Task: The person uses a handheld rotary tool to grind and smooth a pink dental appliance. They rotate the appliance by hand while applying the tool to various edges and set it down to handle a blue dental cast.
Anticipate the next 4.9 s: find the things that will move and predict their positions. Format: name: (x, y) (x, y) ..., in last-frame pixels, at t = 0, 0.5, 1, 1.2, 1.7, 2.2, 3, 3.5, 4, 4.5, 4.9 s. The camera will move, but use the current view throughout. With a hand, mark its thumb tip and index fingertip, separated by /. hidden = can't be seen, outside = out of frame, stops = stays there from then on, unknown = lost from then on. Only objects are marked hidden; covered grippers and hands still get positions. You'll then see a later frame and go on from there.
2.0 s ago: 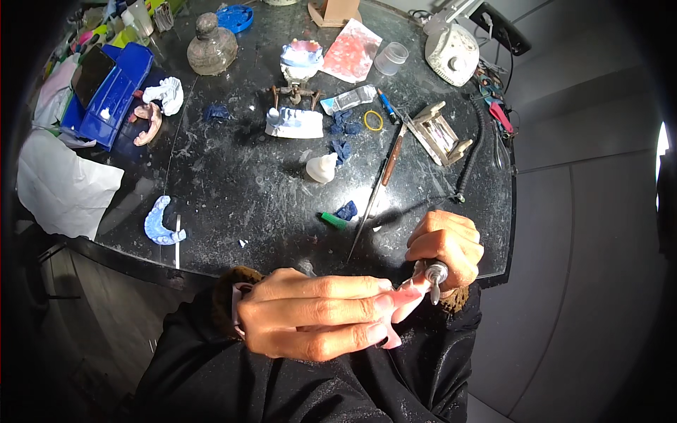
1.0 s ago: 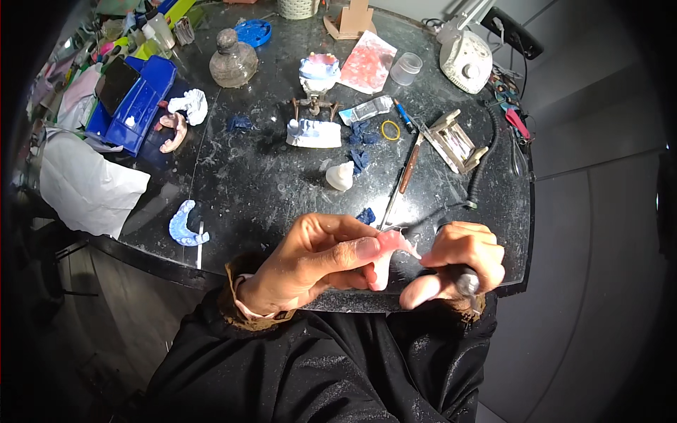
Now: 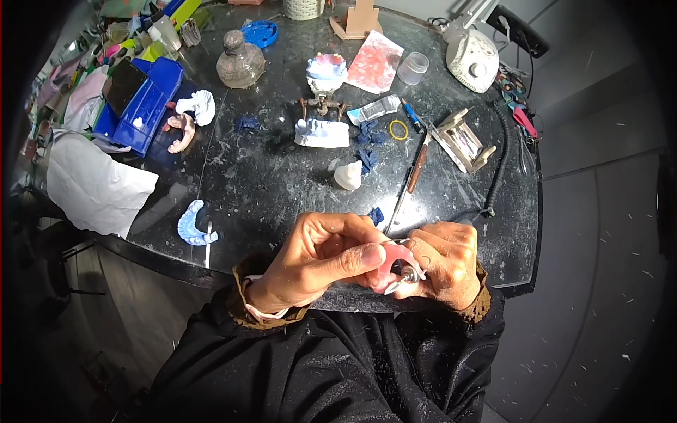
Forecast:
pink partial denture: (394, 255) (395, 253) (394, 251) (395, 250) (391, 234) (387, 257) (384, 247) (380, 248) (389, 247) stops
corded rotary handpiece: (417, 269) (417, 267) (419, 269) (420, 264) (432, 274) (459, 281) (422, 248) (416, 254) (422, 247) stops
left hand: (374, 252)/(391, 250) (373, 249)/(387, 248) (370, 250)/(380, 248) (372, 254)/(384, 249) (368, 245)/(380, 236) (362, 237)/(390, 210) (378, 275)/(370, 250) (383, 285)/(357, 259) (382, 272)/(371, 250) (388, 273)/(368, 253) (389, 272)/(372, 254)
right hand: (379, 281)/(416, 261) (376, 281)/(415, 258) (379, 275)/(415, 257) (376, 272)/(417, 253) (381, 269)/(416, 250) (407, 271)/(403, 252) (378, 270)/(415, 244) (375, 268)/(414, 251) (382, 264)/(413, 242) (379, 255)/(421, 242) (381, 255)/(427, 244)

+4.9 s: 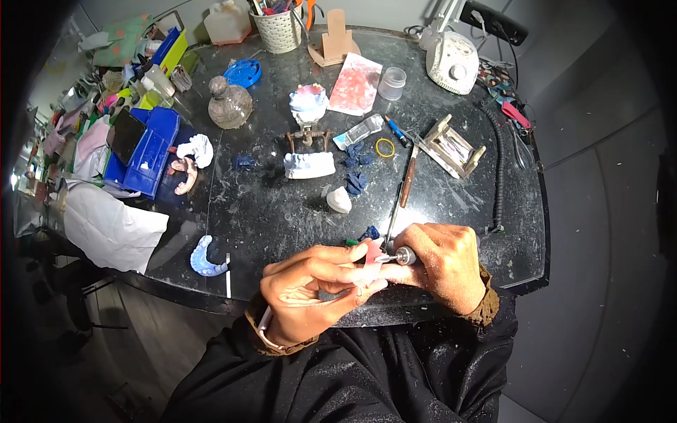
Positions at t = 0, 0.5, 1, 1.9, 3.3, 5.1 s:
pink partial denture: (371, 261) (371, 260) (371, 263) (386, 279) (370, 278) (368, 278)
corded rotary handpiece: (410, 255) (410, 253) (408, 263) (450, 258) (409, 266) (408, 263)
left hand: (379, 286)/(358, 271) (377, 282)/(360, 271) (378, 287)/(354, 276) (381, 299)/(376, 263) (361, 275)/(370, 268) (358, 274)/(369, 265)
right hand: (373, 271)/(417, 255) (374, 268)/(417, 255) (376, 277)/(416, 261) (400, 274)/(396, 260) (376, 293)/(411, 261) (375, 288)/(411, 257)

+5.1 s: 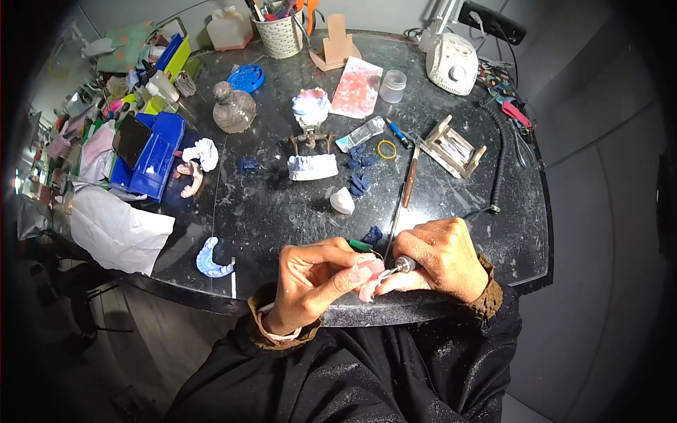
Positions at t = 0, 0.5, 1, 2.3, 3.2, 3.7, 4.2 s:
pink partial denture: (370, 277) (365, 266) (364, 273) (371, 274) (390, 272) (373, 281) (372, 284)
corded rotary handpiece: (410, 262) (409, 256) (403, 260) (411, 253) (444, 248) (412, 262) (405, 271)
left hand: (361, 273)/(371, 264) (355, 264)/(361, 251) (353, 265)/(359, 252) (363, 271)/(368, 256) (386, 321)/(372, 238) (384, 321)/(370, 249) (382, 320)/(372, 257)
right hand: (378, 287)/(414, 256) (374, 288)/(410, 253) (371, 291)/(407, 258) (380, 289)/(418, 253) (399, 265)/(392, 266) (381, 291)/(410, 255) (379, 292)/(407, 263)

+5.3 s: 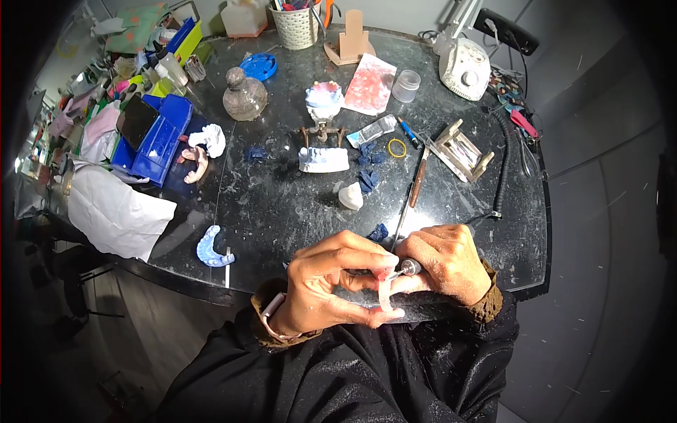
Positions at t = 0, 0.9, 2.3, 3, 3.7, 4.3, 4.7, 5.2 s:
corded rotary handpiece: (416, 265) (420, 268) (419, 267) (421, 282) (432, 280) (444, 294) (456, 297) (467, 295)
left hand: (391, 314)/(391, 263) (390, 305)/(388, 272) (392, 293)/(395, 275) (387, 289)/(403, 270) (392, 298)/(392, 255) (388, 293)/(366, 250) (377, 293)/(359, 266) (375, 295)/(363, 285)
right hand: (388, 286)/(414, 257) (392, 284)/(419, 259) (389, 285)/(421, 260) (400, 281)/(418, 261) (403, 276)/(427, 267) (394, 288)/(388, 271) (401, 286)/(404, 271) (414, 286)/(415, 270)

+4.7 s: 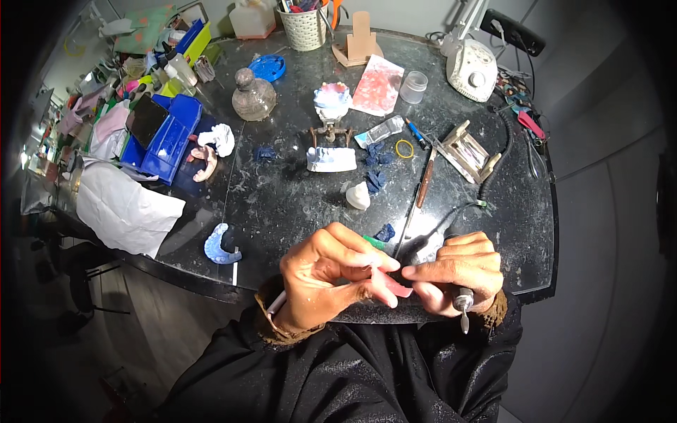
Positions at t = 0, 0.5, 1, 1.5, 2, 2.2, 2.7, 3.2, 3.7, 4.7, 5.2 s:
pink partial denture: (390, 283) (400, 280) (424, 312) (432, 317) (431, 320) (430, 320) (425, 319) stops
corded rotary handpiece: (462, 296) (473, 295) (449, 300) (441, 298) (439, 303) (433, 305) (432, 301) (429, 300) (427, 299) (426, 300) (438, 296)
left hand: (382, 291)/(365, 264) (381, 293)/(369, 282) (409, 319)/(400, 328) (413, 318)/(398, 337) (413, 318)/(397, 337) (405, 329)/(392, 337) (409, 321)/(395, 335) (402, 313)/(394, 333) (404, 319)/(394, 332) (403, 313)/(392, 332) (404, 312)/(396, 331)
right hand: (407, 285)/(410, 269) (420, 285)/(421, 268) (416, 303)/(427, 285) (412, 315)/(421, 288) (412, 316)/(419, 292) (409, 319)/(417, 293) (408, 320)/(418, 293) (407, 319)/(416, 291) (415, 310)/(418, 289) (408, 317)/(418, 289) (406, 322)/(422, 286)

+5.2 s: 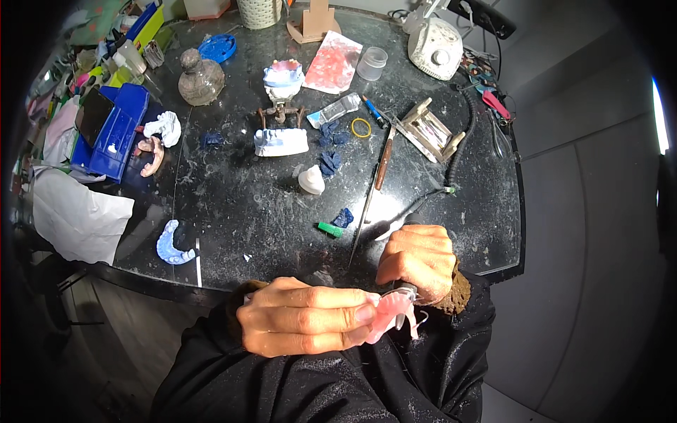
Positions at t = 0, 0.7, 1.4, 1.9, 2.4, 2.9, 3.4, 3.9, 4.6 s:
pink partial denture: (390, 310) (397, 308) (398, 310) (398, 304) (399, 303) (399, 305) (394, 307) (387, 280) (368, 290)
corded rotary handpiece: (405, 288) (408, 287) (402, 291) (412, 281) (410, 281) (407, 285) (399, 288) (441, 292) (412, 271)
left hand: (370, 307)/(363, 330) (379, 306)/(369, 331) (376, 307)/(366, 334) (376, 322)/(370, 323) (384, 310)/(376, 331) (380, 306)/(370, 330) (371, 309)/(364, 331) (366, 303)/(367, 310) (362, 299)/(353, 281)
right hand: (373, 316)/(387, 277) (380, 301)/(388, 278) (377, 312)/(383, 283) (381, 298)/(392, 275) (381, 302)/(389, 276) (377, 308)/(388, 279) (376, 308)/(386, 281) (378, 299)/(396, 251) (372, 325)/(386, 265)

